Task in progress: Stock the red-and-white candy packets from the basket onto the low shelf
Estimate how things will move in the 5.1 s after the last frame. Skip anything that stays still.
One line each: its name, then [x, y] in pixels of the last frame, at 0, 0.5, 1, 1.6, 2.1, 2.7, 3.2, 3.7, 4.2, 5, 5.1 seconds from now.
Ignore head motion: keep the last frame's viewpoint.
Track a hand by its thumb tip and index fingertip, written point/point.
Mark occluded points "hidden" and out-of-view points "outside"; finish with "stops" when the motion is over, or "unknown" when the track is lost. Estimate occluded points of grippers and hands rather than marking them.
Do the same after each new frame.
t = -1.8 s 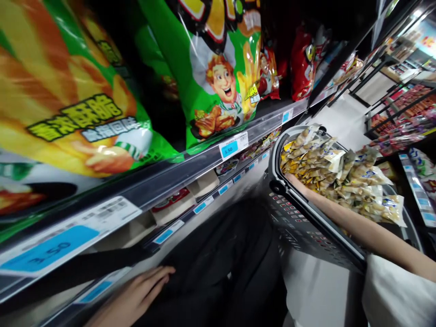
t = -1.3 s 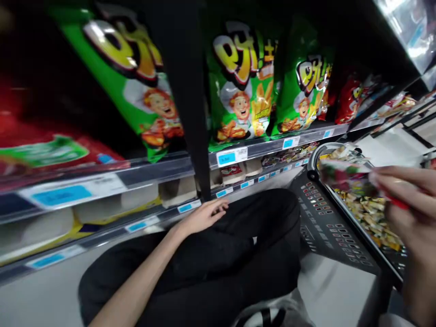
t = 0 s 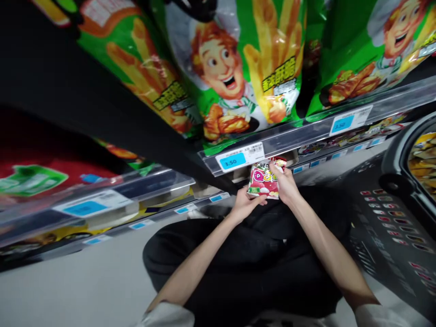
red-and-white candy packet: [266, 179] [267, 183] [266, 181] [262, 177] [269, 177] [267, 178] [268, 179] [267, 176] [265, 177] [243, 186] [247, 182]
left hand: [270, 196]/[263, 190] [267, 201]/[261, 191] [257, 197]/[263, 180] [251, 186]/[260, 179] [267, 200]/[270, 191] [271, 206]/[270, 194] [271, 206]/[270, 195] [258, 188]/[260, 185] [254, 190]/[258, 186] [259, 196]/[260, 205] [258, 193]/[264, 200]
right hand: [270, 162]/[268, 167] [270, 165]/[273, 168] [267, 166]/[268, 166] [269, 165]/[278, 163] [273, 163]/[282, 161] [272, 164]/[280, 162] [271, 165]/[277, 164] [273, 163]/[277, 163] [273, 162]/[268, 161] [248, 197]/[250, 182] [249, 187]/[253, 179]

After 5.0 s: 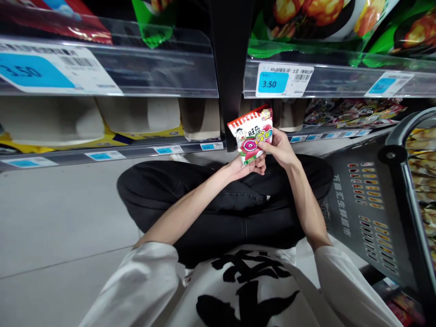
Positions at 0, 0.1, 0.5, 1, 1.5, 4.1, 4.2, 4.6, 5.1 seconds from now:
red-and-white candy packet: [252, 134] [255, 132] [265, 123] [262, 129] [263, 125] [319, 122] [317, 122] [297, 126] [276, 131]
left hand: [265, 150]/[263, 159] [263, 148]/[266, 156] [261, 140]/[259, 136] [260, 142]/[256, 140] [263, 143]/[257, 139] [276, 111]/[278, 102] [279, 108]/[279, 102] [280, 146]/[268, 134] [267, 146]/[256, 142]
right hand: [259, 144]/[259, 133] [262, 135]/[263, 131] [269, 128]/[275, 124] [257, 145]/[271, 124] [262, 142]/[271, 122] [318, 118]/[313, 115] [317, 118]/[312, 115] [305, 118]/[292, 118] [287, 119]/[278, 127]

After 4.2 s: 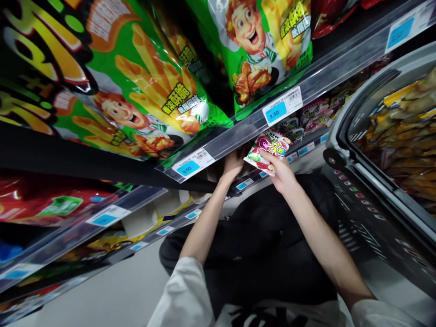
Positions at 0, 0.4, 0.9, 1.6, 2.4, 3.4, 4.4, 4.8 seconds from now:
red-and-white candy packet: [268, 151] [251, 164] [244, 172] [244, 174] [244, 172] [244, 171] [236, 179] [240, 177]
left hand: [246, 150]/[247, 145] [243, 187]/[238, 178] [242, 188]/[238, 186] [244, 193]/[242, 187] [242, 191]/[241, 185] [242, 190]/[241, 185] [242, 193]/[238, 183] [233, 187]/[238, 178]
right hand: [259, 151]/[263, 146] [249, 157]/[248, 157] [243, 161]/[247, 167] [243, 162]/[247, 167] [243, 163]/[248, 166] [244, 163]/[249, 167] [237, 168]/[238, 169] [245, 166]/[255, 158]

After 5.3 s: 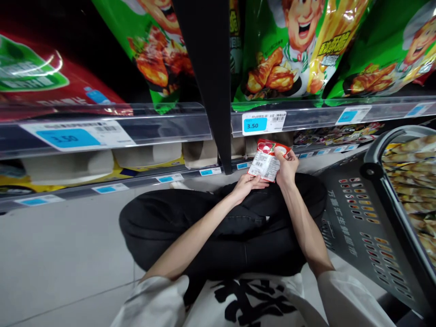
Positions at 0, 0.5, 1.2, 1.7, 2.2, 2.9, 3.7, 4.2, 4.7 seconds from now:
red-and-white candy packet: [268, 161] [268, 159] [268, 160] [264, 157] [252, 163] [279, 143] hidden hidden hidden
left hand: [263, 174]/[267, 178] [263, 173]/[266, 175] [262, 173]/[265, 175] [253, 165]/[254, 167] [256, 170]/[257, 176] [253, 172]/[261, 155] [255, 172]/[261, 159] stops
right hand: [275, 148]/[280, 149] [276, 148]/[280, 148] [276, 148]/[281, 149] [276, 148]/[277, 147] [254, 167]/[253, 155] [285, 138]/[286, 145] unknown

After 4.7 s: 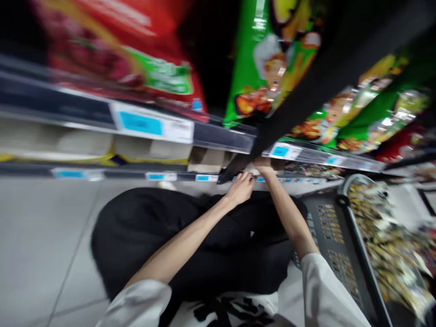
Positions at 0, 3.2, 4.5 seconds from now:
left hand: [251, 187]/[257, 179] [246, 199]/[256, 201] [261, 193]/[255, 182]
right hand: [254, 149]/[254, 148] [352, 228]/[346, 228] [277, 174]/[268, 175]

